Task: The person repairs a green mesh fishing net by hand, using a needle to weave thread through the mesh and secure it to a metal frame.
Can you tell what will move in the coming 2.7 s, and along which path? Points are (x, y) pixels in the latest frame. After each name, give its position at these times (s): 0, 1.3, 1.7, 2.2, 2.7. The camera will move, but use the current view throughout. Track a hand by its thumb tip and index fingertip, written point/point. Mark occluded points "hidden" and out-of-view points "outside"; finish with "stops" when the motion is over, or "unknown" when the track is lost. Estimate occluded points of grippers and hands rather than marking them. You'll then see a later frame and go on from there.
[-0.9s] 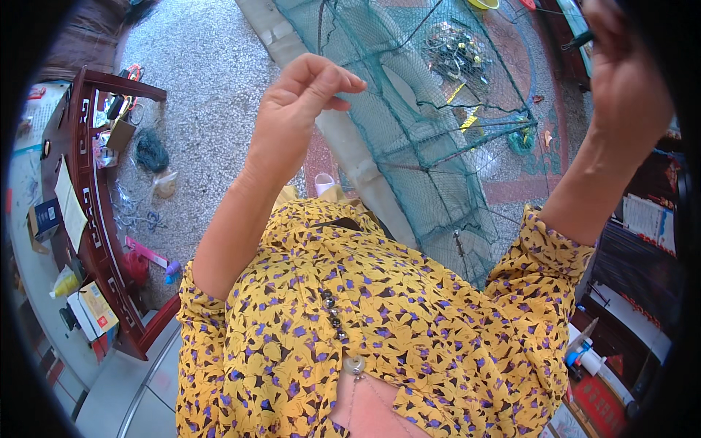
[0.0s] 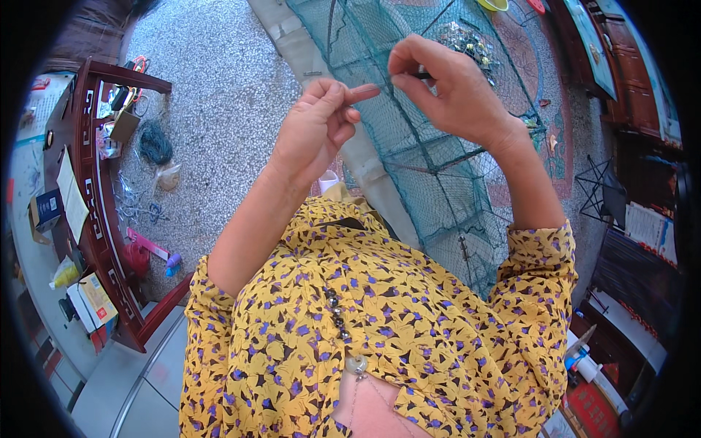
dark green netting needle: (422, 76) (613, 114) hidden hidden hidden
left hand: (336, 83)/(344, 91) (387, 57)/(393, 74) (484, 111)/(478, 119) (506, 178)/(498, 177) (458, 160)/(449, 161)

